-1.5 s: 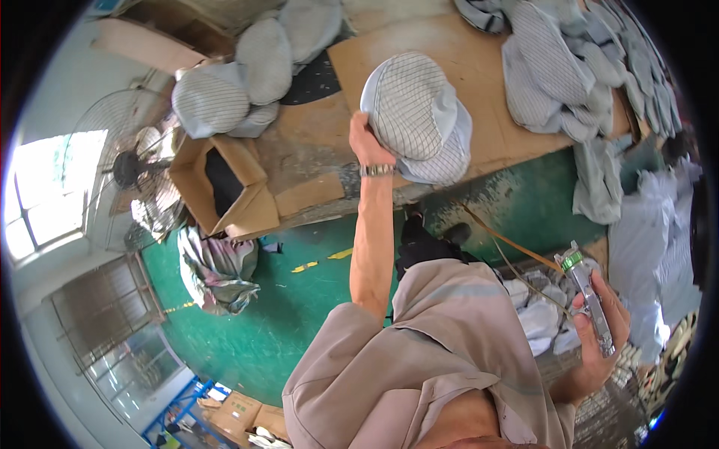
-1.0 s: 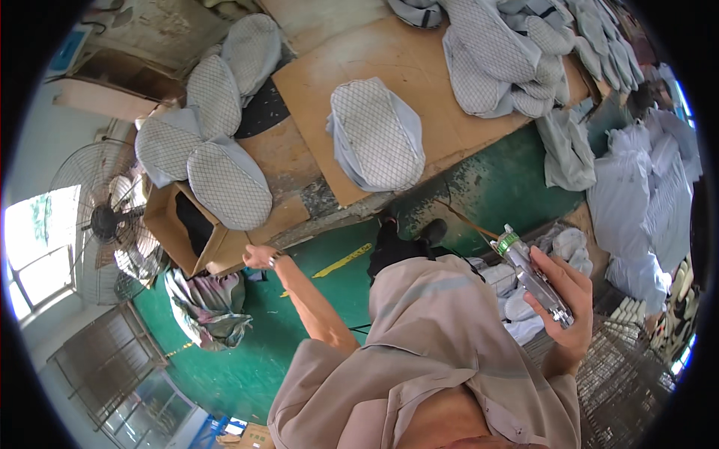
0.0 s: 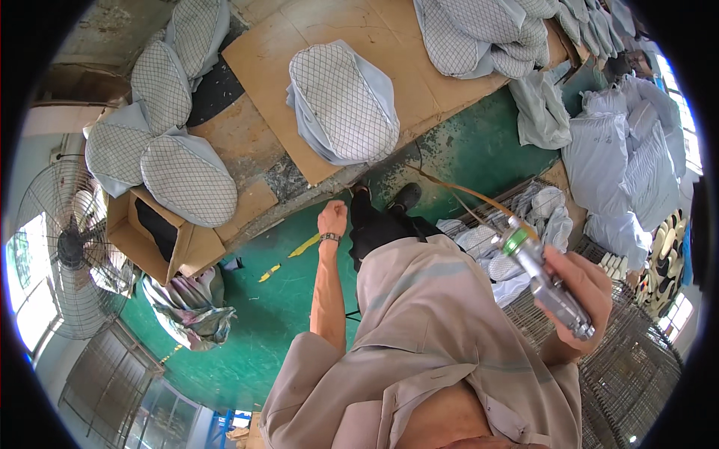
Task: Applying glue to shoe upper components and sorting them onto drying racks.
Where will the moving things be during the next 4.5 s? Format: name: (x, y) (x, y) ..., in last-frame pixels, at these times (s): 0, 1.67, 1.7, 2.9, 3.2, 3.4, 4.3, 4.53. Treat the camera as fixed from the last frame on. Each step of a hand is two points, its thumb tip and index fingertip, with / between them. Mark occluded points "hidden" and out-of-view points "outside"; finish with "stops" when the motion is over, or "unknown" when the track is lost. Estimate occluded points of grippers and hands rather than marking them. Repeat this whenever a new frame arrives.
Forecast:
metal spray gun with green collar: (547, 281) (581, 277) (582, 274) (560, 247) (544, 247) (547, 239) (563, 251) (566, 256)
gray shoe upper with grid sole: (343, 103) (352, 98) (352, 98) (213, 87) (127, 154) (137, 157) stops
left hand: (344, 205)/(342, 203) (340, 148)/(342, 153) (341, 147)/(342, 153) (150, 129)/(155, 117) (143, 211)/(148, 208) (249, 173)/(243, 167) (372, 155)/(357, 139) (340, 176)/(336, 172)
right hand: (535, 309)/(554, 244) (563, 305)/(583, 242) (563, 304)/(584, 240) (558, 269)/(565, 216) (545, 269)/(549, 215) (540, 268)/(546, 210) (550, 282)/(568, 213) (560, 279)/(573, 215)

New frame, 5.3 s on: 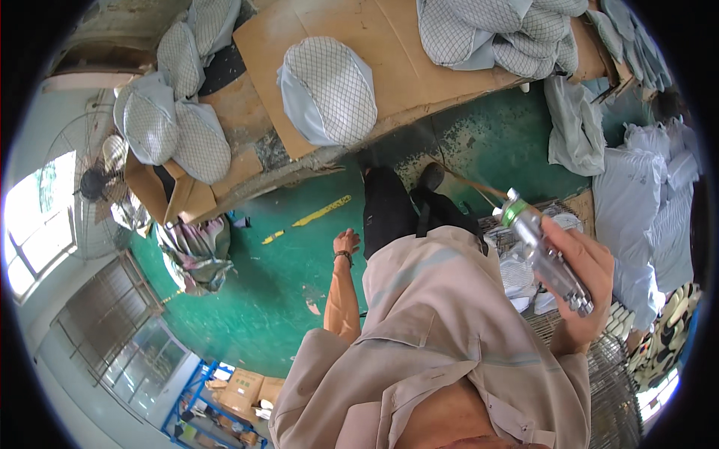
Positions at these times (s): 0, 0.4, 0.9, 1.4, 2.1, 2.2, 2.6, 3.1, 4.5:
metal spray gun with green collar: (544, 253) (558, 267) (564, 287) (560, 267) (520, 218) (506, 201) (490, 197) (468, 188) (479, 192)
gray shoe upper with grid sole: (327, 91) (327, 91) (327, 91) (328, 94) (309, 80) (319, 80) outside (187, 71) (187, 71)
gray shoe upper with grid sole: hidden hidden hidden hidden hidden hidden (305, 96) (305, 96) (356, 76)
left hand: (351, 228)/(353, 230) (344, 203)/(347, 205) (324, 150)/(325, 150) (337, 140)/(335, 147) (315, 109)/(314, 113) (326, 120)/(324, 126) (167, 34)/(167, 33) (309, 121)/(290, 125) (328, 69)/(309, 59)
right hand: (544, 285)/(549, 227) (551, 295)/(557, 247) (556, 313)/(563, 263) (551, 294)/(563, 236) (515, 247)/(523, 174) (502, 244)/(503, 167) (491, 225)/(482, 156) (479, 215)/(465, 149) (486, 227)/(486, 160)

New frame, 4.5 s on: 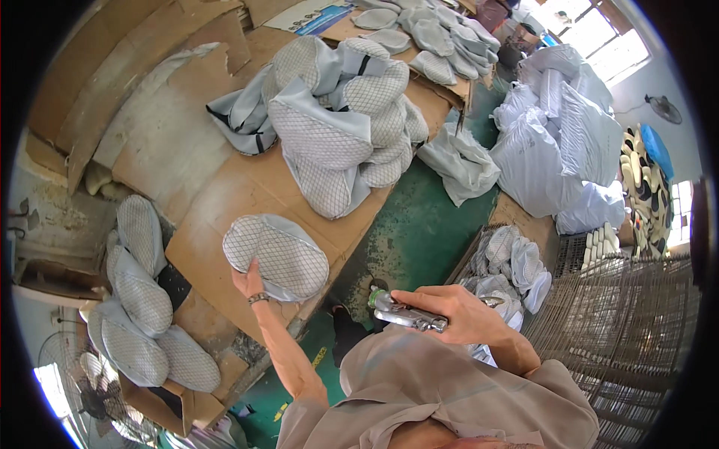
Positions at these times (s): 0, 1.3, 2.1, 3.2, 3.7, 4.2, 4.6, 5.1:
metal spray gun with green collar: (407, 312) (397, 343) (428, 353) (468, 353) (476, 335) (470, 349) (487, 343) (468, 338)
left hand: (253, 262)/(234, 258) (310, 253)/(289, 242) (356, 303)/(340, 290) (337, 346)/(332, 343) (300, 309)/(306, 309) (294, 312)/(304, 310) (303, 301)/(307, 306) (297, 299)/(301, 302)
right hand: (425, 326)/(398, 292) (412, 361)/(384, 318) (431, 369)/(417, 328) (476, 362)/(456, 338) (478, 353)/(469, 316) (477, 375)/(465, 331) (490, 361)/(484, 315) (471, 351)/(458, 314)

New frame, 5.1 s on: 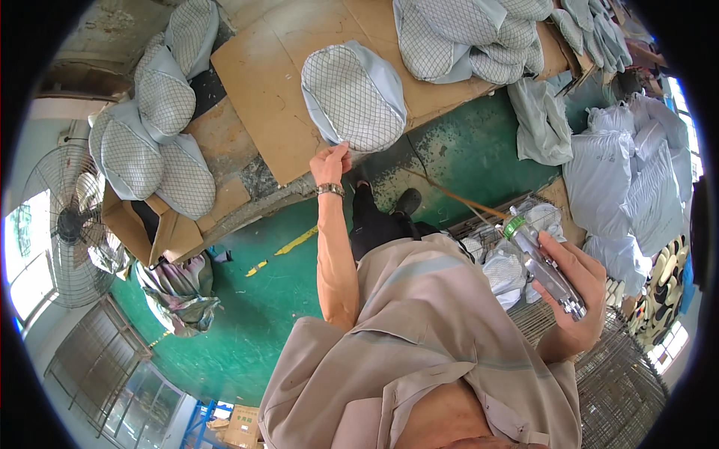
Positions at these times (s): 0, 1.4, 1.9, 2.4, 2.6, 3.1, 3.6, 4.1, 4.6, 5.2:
metal spray gun with green collar: (543, 267) (531, 229) (511, 222) (489, 194) (484, 193) (491, 205) (514, 227) (528, 242) (538, 262) (550, 278)
gray shoe upper with grid sole: (353, 97) (211, 164) stops
gray shoe upper with grid sole: hidden (357, 98) (334, 83) (335, 90) stops
left hand: (343, 142)/(345, 149) (320, 61)/(294, 56) (309, 44)/(295, 29) (365, 95)/(345, 75) (370, 98)/(350, 80) (375, 120)/(361, 104) (337, 171)/(340, 175) (335, 219)/(340, 225) (341, 210)/(345, 214) (341, 181)/(346, 182)
right hand: (536, 286)/(547, 233) (523, 255)/(534, 194) (511, 248)/(513, 185) (484, 221)/(488, 152) (476, 214)/(485, 146) (486, 226)/(494, 152) (501, 257)/(516, 189) (519, 264)/(531, 208) (533, 280)/(542, 226) (544, 295)/(552, 250)

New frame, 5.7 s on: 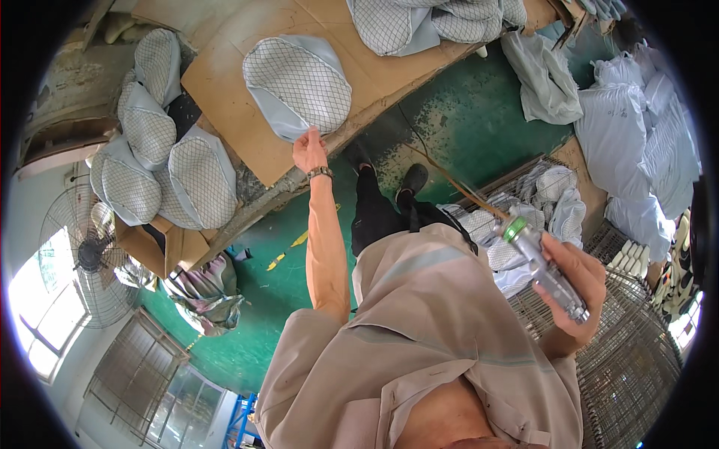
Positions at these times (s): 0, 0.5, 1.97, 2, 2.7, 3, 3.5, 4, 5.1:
metal spray gun with green collar: (545, 269) (540, 261) (544, 277) (545, 276) (476, 241) (455, 221) (397, 197) (372, 196) (396, 192)
gray shoe upper with grid sole: (297, 88) (298, 88) (292, 86) (289, 87) (226, 53) (176, 42) (110, 159) (141, 172) (141, 172)
left hand: (308, 128)/(311, 133) (318, 129)/(318, 136) (303, 123)/(306, 128) (298, 121)/(301, 126) (156, 50)/(161, 55) (109, 68)/(110, 66) (100, 205)/(101, 201) (244, 124)/(219, 123) (342, 103)/(311, 77)
right hand: (535, 292)/(549, 235) (528, 288)/(545, 221) (530, 300)/(550, 235) (529, 300)/(550, 234) (473, 263)/(472, 204) (454, 241)/(443, 186) (402, 220)/(388, 163) (379, 219)/(359, 164) (397, 216)/(392, 159)

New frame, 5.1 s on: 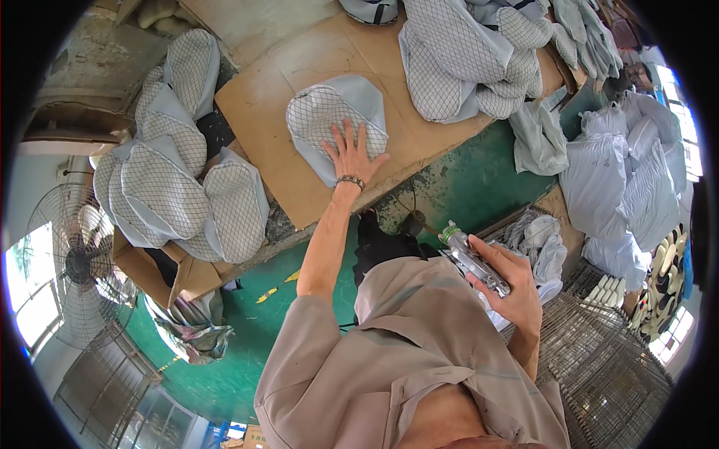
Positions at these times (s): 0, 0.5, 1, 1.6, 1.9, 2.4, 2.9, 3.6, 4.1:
metal spray gun with green collar: (475, 260) (481, 256) (476, 259) (472, 252) (485, 266) (479, 260) (478, 249) (492, 206) (477, 222)
gray shoe upper with grid sole: (336, 126) (336, 126) (341, 118) (339, 119) (339, 122) (354, 127) (340, 118) (333, 112) (333, 112)
left hand: (385, 156)/(359, 125) (329, 86)/(303, 79) (307, 69)/(291, 65) (372, 165)/(377, 150) (377, 171)/(376, 158) (343, 91)/(321, 74) (329, 84)/(313, 66) (374, 152)/(375, 122) (384, 158)/(381, 130)
right hand: (472, 278)/(476, 236) (477, 275)/(481, 235) (472, 278)/(477, 235) (472, 270)/(471, 229) (479, 283)/(483, 238) (475, 278)/(479, 233) (470, 269)/(480, 223) (488, 230)/(485, 178) (480, 242)/(476, 175)

